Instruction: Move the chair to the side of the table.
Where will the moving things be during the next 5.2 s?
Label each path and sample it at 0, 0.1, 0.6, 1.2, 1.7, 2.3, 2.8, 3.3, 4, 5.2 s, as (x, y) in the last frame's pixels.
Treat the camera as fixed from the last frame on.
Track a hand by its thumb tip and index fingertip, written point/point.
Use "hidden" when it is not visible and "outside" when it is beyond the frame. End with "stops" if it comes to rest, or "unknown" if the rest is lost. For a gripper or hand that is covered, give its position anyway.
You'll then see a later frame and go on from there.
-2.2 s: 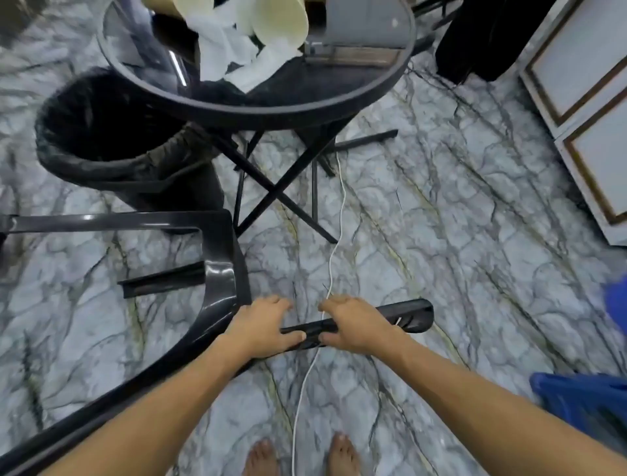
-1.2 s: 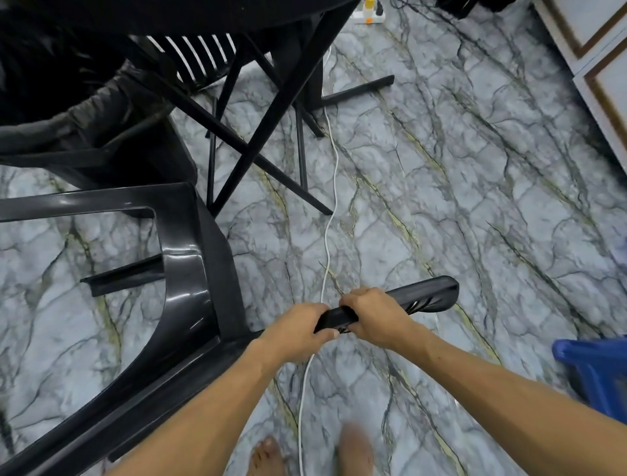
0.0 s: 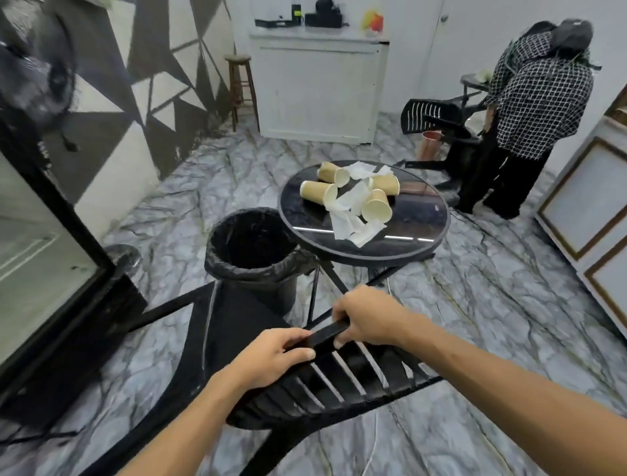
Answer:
black plastic chair: (257, 378) (232, 385) (140, 443) outside outside outside (178, 465) (280, 439) (333, 422) (352, 394)
left hand: (314, 352)/(320, 347) (283, 361)/(290, 353) (191, 400)/(195, 379) outside outside outside (75, 404)/(51, 407) (208, 338)/(201, 328) (277, 296)/(273, 288) (285, 364)/(280, 342)
right hand: (331, 342)/(339, 325) (310, 339)/(315, 324) (189, 365)/(205, 356) (213, 417)/(208, 409) (169, 452)/(167, 437) (177, 412)/(174, 407) (298, 324)/(307, 318) (404, 332)/(408, 329) (465, 325)/(471, 326) (458, 373)/(466, 361)

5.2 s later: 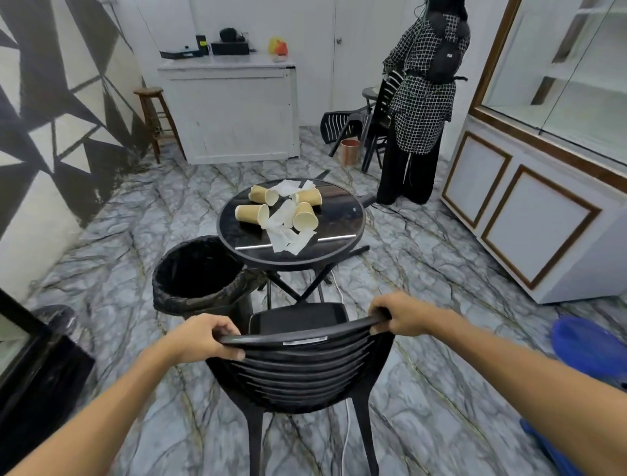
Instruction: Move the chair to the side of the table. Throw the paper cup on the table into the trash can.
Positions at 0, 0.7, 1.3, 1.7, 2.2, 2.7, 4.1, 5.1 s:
black plastic chair: (301, 368) (319, 424) (331, 460) (301, 345) (301, 345) (301, 345) hidden hidden
left hand: (245, 360)/(239, 345) (268, 441)/(258, 419) (313, 415)/(281, 368) (346, 319)/(329, 292) (408, 258)/(392, 240) (444, 200)/(429, 194) (421, 122)/(411, 121) (385, 104)/(377, 106)
right hand: (372, 332)/(376, 322) (386, 406)/(393, 389) (396, 390)/(414, 380) (431, 320)/(437, 305) (468, 256)/(473, 248) (487, 200)/(488, 197) (437, 121)/(440, 123) (397, 103)/(397, 103)

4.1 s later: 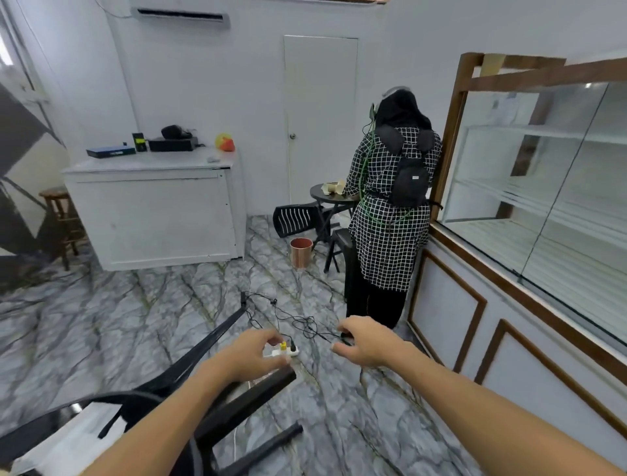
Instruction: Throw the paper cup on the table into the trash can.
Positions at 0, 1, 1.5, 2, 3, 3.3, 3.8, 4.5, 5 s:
left hand: (291, 356)/(284, 338) (281, 257)/(274, 256) (270, 240)/(263, 240) (266, 221)/(258, 222) (195, 204)/(186, 208) (175, 203)/(167, 207) (148, 197)/(139, 202) (86, 217)/(75, 224) (52, 236)/(36, 246)
right hand: (329, 345)/(342, 336) (303, 252)/(306, 248) (289, 233)/(295, 233) (282, 214)/(284, 215) (206, 199)/(203, 199) (185, 196)/(181, 195) (151, 194)/(146, 195) (91, 207)/(82, 209) (51, 227)/(37, 230)

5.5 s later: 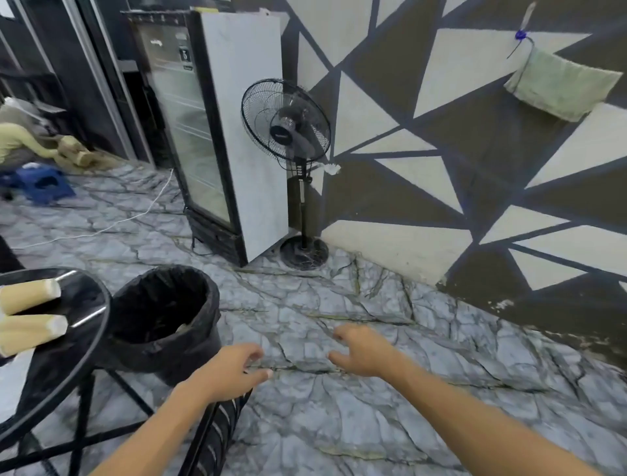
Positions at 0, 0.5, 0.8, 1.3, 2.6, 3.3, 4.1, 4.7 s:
black plastic chair: (211, 442) (211, 442) (211, 442) outside (118, 471) outside hidden hidden
left hand: (273, 369)/(265, 355) (185, 424)/(178, 414) (178, 456)/(169, 449) outside (190, 463)/(191, 457) outside outside outside
right hand: (329, 351)/(336, 335) (223, 396)/(230, 381) (196, 435)/(198, 417) (191, 472)/(185, 460) (212, 421)/(209, 419) (132, 438)/(125, 431) outside outside

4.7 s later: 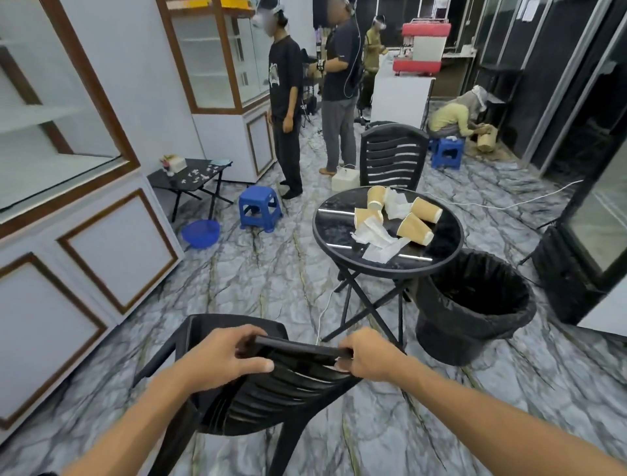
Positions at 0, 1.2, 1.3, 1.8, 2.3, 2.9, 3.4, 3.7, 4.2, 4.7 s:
black plastic chair: (255, 388) (205, 418) (203, 429) (217, 452) (212, 446) (238, 400) (323, 354) (384, 346) (427, 328) (407, 316)
left hand: (272, 364)/(271, 343) (159, 447)/(146, 441) outside outside outside (149, 353)/(139, 363) (275, 289)/(259, 289) (346, 282)/(324, 278) (389, 264)/(369, 261) (374, 255)/(359, 249)
right hand: (340, 363)/(351, 364) (266, 341)/(262, 331) (256, 356)/(252, 342) (278, 374)/(270, 354) (282, 361)/(273, 361) (286, 303)/(293, 294) (395, 284)/(403, 276) (459, 291)/(466, 286) (492, 289)/(503, 288) (471, 276)/(478, 273)

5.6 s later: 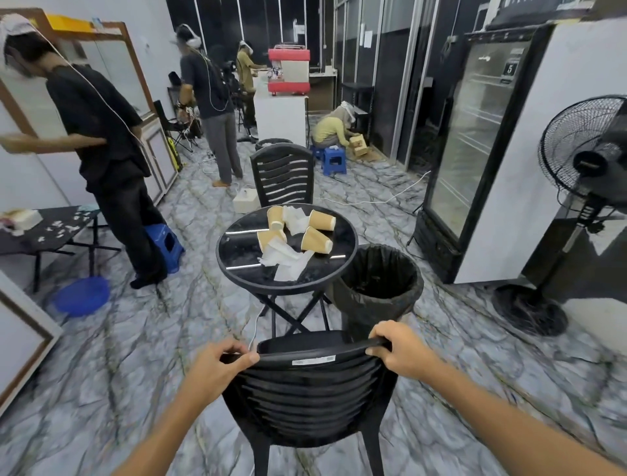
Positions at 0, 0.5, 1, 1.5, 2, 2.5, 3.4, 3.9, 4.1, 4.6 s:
black plastic chair: (309, 398) (323, 448) (329, 474) (311, 377) (311, 377) (311, 377) hidden hidden hidden hidden
left hand: (259, 356)/(251, 356) (258, 447)/(247, 431) (290, 451)/(267, 398) (349, 344)/(325, 309) (406, 307)/(380, 282) (485, 276)/(444, 265) (480, 218)/(447, 220) (434, 200)/(410, 204) (424, 193)/(401, 201) (383, 195)/(358, 203)
right hand: (367, 350)/(374, 350) (385, 422)/(388, 414) (397, 436)/(391, 399) (420, 346)/(426, 318) (452, 314)/(457, 301) (500, 282)/(502, 280) (485, 219)/(484, 217) (443, 195)/(440, 194) (432, 187)/(427, 186) (389, 187)/(381, 183)

